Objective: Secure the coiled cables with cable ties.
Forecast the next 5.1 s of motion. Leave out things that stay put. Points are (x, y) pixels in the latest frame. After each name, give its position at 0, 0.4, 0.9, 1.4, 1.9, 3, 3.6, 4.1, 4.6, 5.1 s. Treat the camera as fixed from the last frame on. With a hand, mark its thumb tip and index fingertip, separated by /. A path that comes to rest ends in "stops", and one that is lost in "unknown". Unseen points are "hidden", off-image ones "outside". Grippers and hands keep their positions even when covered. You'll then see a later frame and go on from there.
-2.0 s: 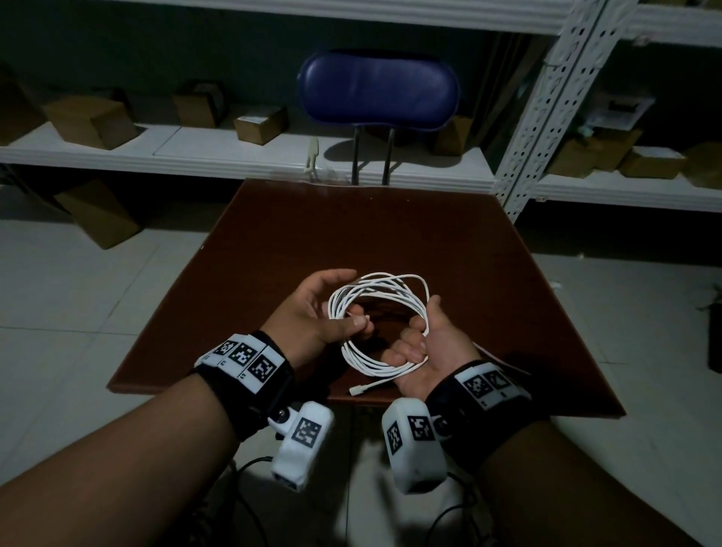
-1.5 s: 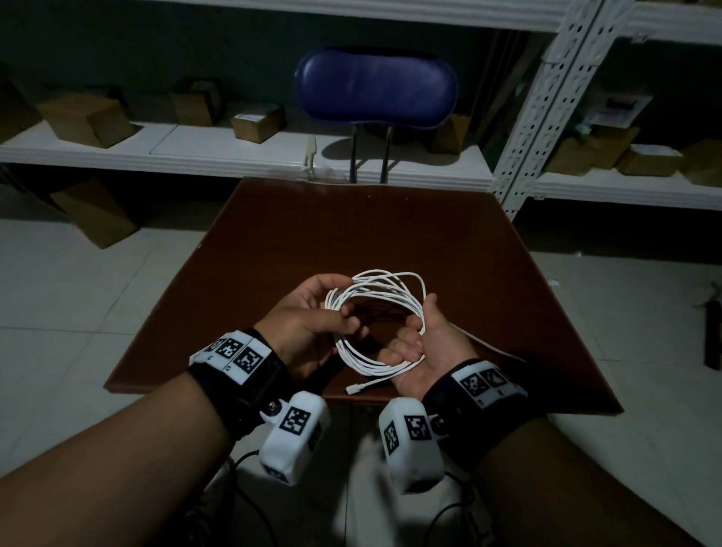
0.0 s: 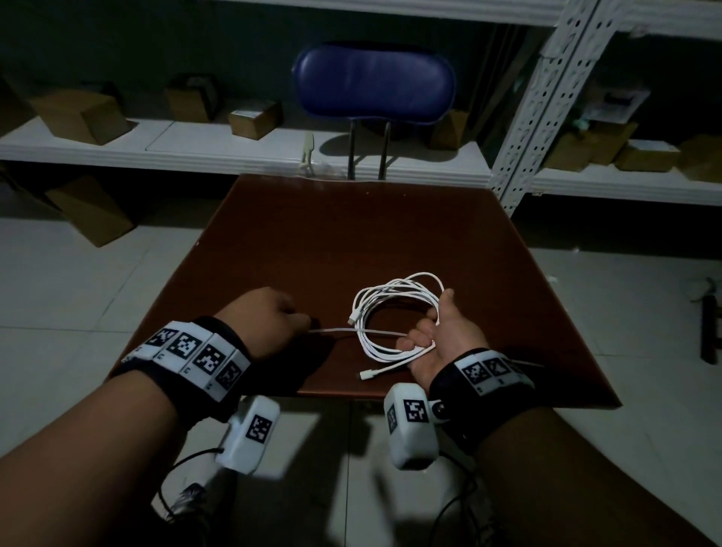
coiled white cable: (396, 321) (389, 321) (391, 330) (438, 339) stops
white zip tie: (389, 333) (385, 330) (402, 330) (448, 334) (465, 349) (483, 329) (492, 342) stops
left hand: (312, 314)/(304, 332) (306, 303)/(289, 320) (319, 303)/(310, 322) (348, 304)/(334, 314) (362, 298)/(358, 291) (404, 277)/(409, 279) (410, 286)/(411, 282) (420, 300)/(424, 295) stops
right hand: (446, 288)/(425, 311) (425, 293)/(411, 310) (422, 298)/(428, 331) (497, 327)/(489, 318) (517, 344)/(526, 344) (503, 273)/(492, 265) (476, 284)/(469, 298) (467, 295)/(464, 312) stops

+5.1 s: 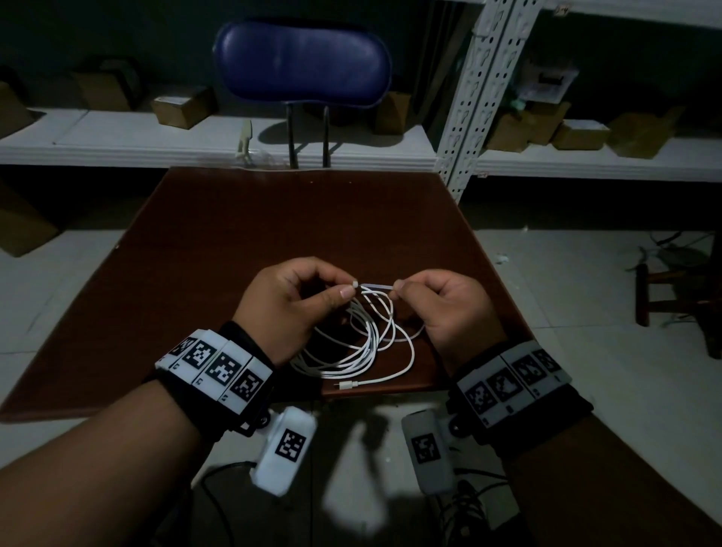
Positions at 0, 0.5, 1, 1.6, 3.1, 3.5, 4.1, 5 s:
white zip tie: (411, 337) (409, 338) (409, 337) (401, 339) (405, 337) (402, 336) (396, 333) (385, 301)
left hand: (350, 291)/(351, 285) (353, 295)/(355, 290) (353, 295)/(353, 289) (358, 302)/(359, 296) (359, 302)/(359, 297) (359, 308)/(359, 302) (359, 310)/(360, 304) (349, 294)/(349, 294)
right hand: (396, 284)/(392, 298) (389, 281)/(385, 297) (394, 283)/(390, 300) (380, 294)/(376, 306) (402, 298)/(395, 281) (395, 299)/(390, 285) (389, 301)/(384, 291) (390, 295)/(387, 297)

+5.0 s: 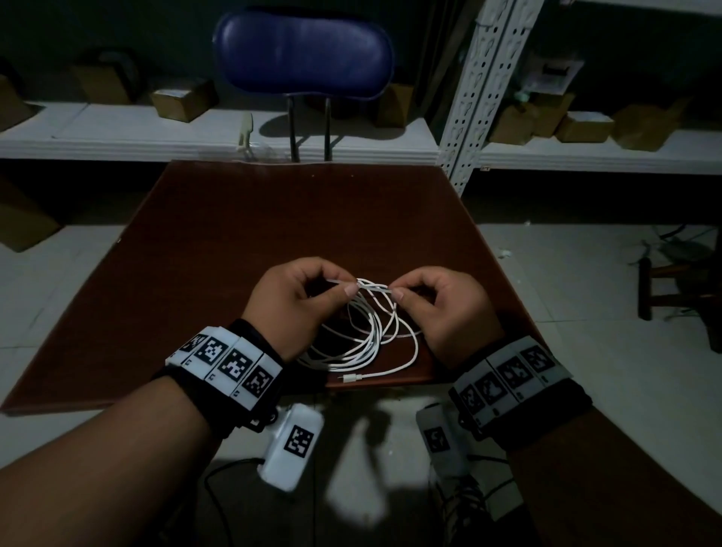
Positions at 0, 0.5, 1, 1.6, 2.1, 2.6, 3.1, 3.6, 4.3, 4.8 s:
coiled white cable: (354, 328) (354, 328) (354, 328) (329, 325) (315, 325) (318, 325) (320, 322) (311, 318) (320, 247) (330, 238)
white zip tie: (389, 293) (369, 290) (351, 287) (296, 275) (302, 295) (325, 296) (312, 300) (297, 297) (295, 289) (327, 295)
left hand: (353, 287)/(353, 287) (337, 284)/(318, 271) (315, 277)/(287, 265) (210, 253)/(182, 256) (271, 290)/(273, 259) (319, 295)/(307, 307) (279, 295)/(267, 312) (287, 289)/(277, 306) (305, 298)/(312, 298) (349, 360)/(350, 355)
right hand: (394, 287)/(391, 290) (366, 293)/(365, 268) (372, 287)/(371, 289) (381, 295)/(381, 298) (367, 299)/(366, 300) (366, 307)/(366, 303) (373, 309)/(372, 308) (368, 300)/(378, 295) (366, 253)/(366, 237) (370, 252)/(378, 238)

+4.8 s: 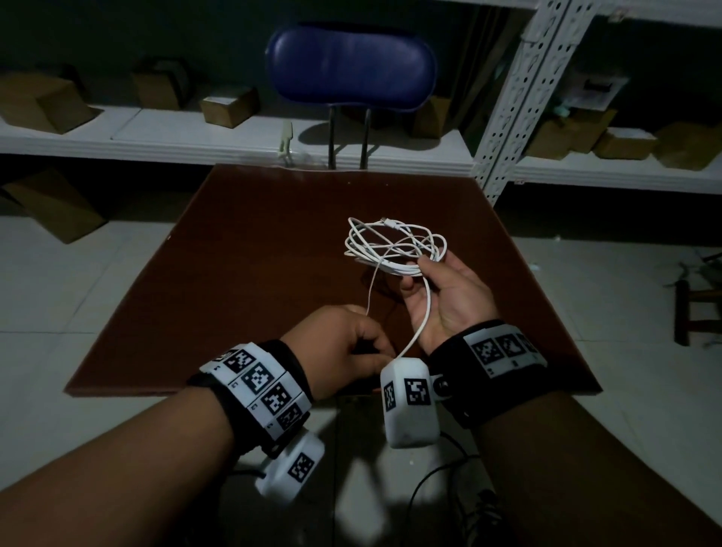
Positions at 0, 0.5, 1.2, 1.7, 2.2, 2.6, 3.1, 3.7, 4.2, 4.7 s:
coiled white cable: (395, 247) (403, 246) (389, 314) (380, 313) (381, 307) (385, 308) (389, 308) (381, 307) (369, 310) (367, 311)
white zip tie: (369, 301) (364, 298) (340, 290) (340, 279) (352, 266) (339, 292) (336, 283) (394, 262) (340, 278) (341, 276)
left hand: (393, 366)/(394, 361) (381, 353)/(374, 353) (344, 324)/(348, 320) (359, 318)/(336, 321) (352, 297)/(325, 300) (368, 347)/(357, 316) (368, 336)/(378, 319) (372, 356)/(343, 308) (349, 341)/(340, 317) (340, 341)/(339, 298)
right hand: (415, 261)/(421, 247) (419, 263)/(430, 248) (417, 330)/(421, 315) (403, 329)/(407, 283) (402, 314)/(407, 307) (387, 330)/(389, 316) (408, 326)/(396, 322) (410, 329)/(416, 316) (384, 341)/(392, 320) (385, 330)/(393, 311)

